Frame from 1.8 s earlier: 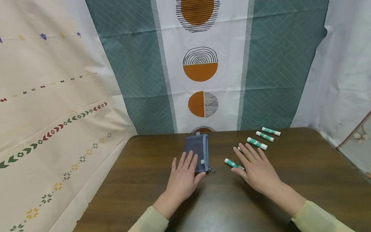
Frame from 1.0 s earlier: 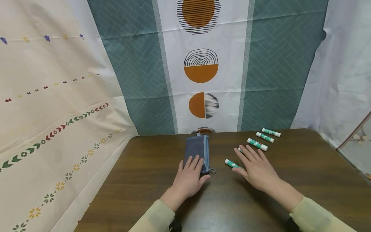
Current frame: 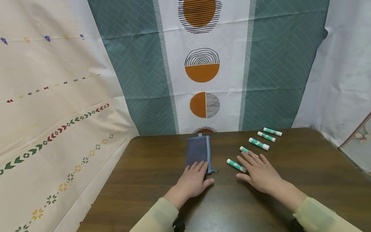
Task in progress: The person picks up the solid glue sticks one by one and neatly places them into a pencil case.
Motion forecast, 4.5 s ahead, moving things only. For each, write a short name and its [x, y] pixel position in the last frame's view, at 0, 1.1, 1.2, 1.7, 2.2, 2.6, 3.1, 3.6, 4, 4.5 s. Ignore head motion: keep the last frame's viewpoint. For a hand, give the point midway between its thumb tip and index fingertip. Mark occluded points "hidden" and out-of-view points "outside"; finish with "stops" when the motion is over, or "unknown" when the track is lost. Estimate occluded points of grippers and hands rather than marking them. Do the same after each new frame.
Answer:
green and white glue stick: [237, 166] [236, 166] [235, 166] [235, 166] [237, 163] [236, 163] [229, 165] [225, 163] [223, 164] [222, 162]
left hand: [209, 172] [206, 174] [205, 174] [203, 172] [203, 171] [202, 171] [203, 169] [202, 170] stops
right hand: [236, 167] [242, 173] [242, 174] [243, 173] [245, 169] [243, 171] [235, 172] [232, 170] [229, 171] [227, 169]

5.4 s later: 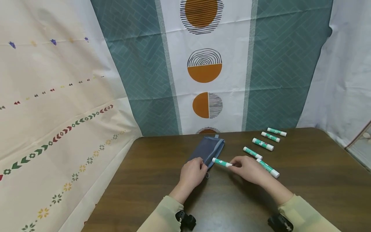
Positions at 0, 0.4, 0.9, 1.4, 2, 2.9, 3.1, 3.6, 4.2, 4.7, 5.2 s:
green and white glue stick: [223, 163] [218, 162] [211, 161] [208, 160] [207, 160] [202, 159] stops
right hand: [227, 168] [222, 166] [217, 164] [213, 164] [212, 163] [208, 163] [207, 162] [206, 161] [206, 161] [210, 162] [215, 165]

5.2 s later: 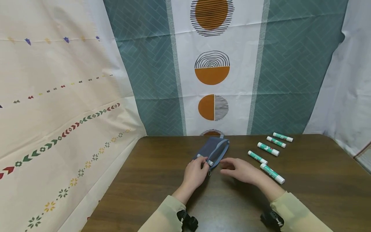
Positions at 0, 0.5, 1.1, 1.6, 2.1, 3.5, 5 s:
right hand: [219, 167] [230, 165] [245, 162] [258, 163] [266, 168] [279, 178] [278, 176]

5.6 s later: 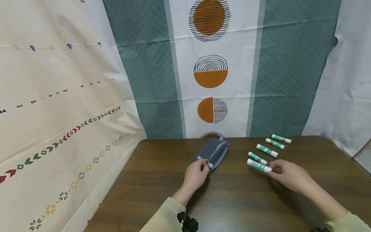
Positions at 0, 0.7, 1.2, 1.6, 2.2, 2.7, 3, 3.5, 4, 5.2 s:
green and white glue stick: [259, 166] [248, 162] [237, 160] [230, 160] [221, 160] [215, 160] [213, 159] [210, 158] [207, 158] [206, 160]
right hand: [267, 172] [255, 167] [243, 165] [236, 165] [226, 164] [221, 164] [218, 164] [215, 163] [213, 163] [211, 164]

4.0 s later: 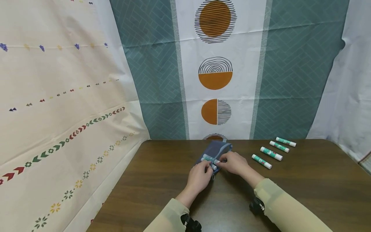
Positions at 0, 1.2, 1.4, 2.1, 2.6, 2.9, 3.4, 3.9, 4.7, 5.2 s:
right hand: [216, 164] [215, 166] [215, 166] [215, 166] [220, 161] [226, 159] [239, 156] [252, 158] [266, 165] [267, 165]

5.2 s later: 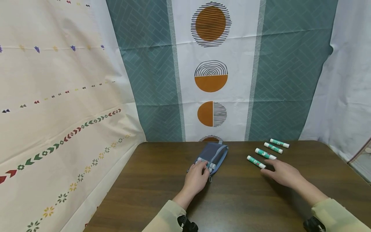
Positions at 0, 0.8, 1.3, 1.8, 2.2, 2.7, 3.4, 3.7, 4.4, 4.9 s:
green and white glue stick: [256, 162] [256, 162] [256, 162] [256, 162] [256, 162] [257, 161] [248, 160] [244, 159] [233, 159] [227, 159]
right hand: [262, 166] [263, 169] [263, 170] [263, 169] [263, 169] [262, 167] [255, 165] [250, 165] [239, 165] [232, 164]

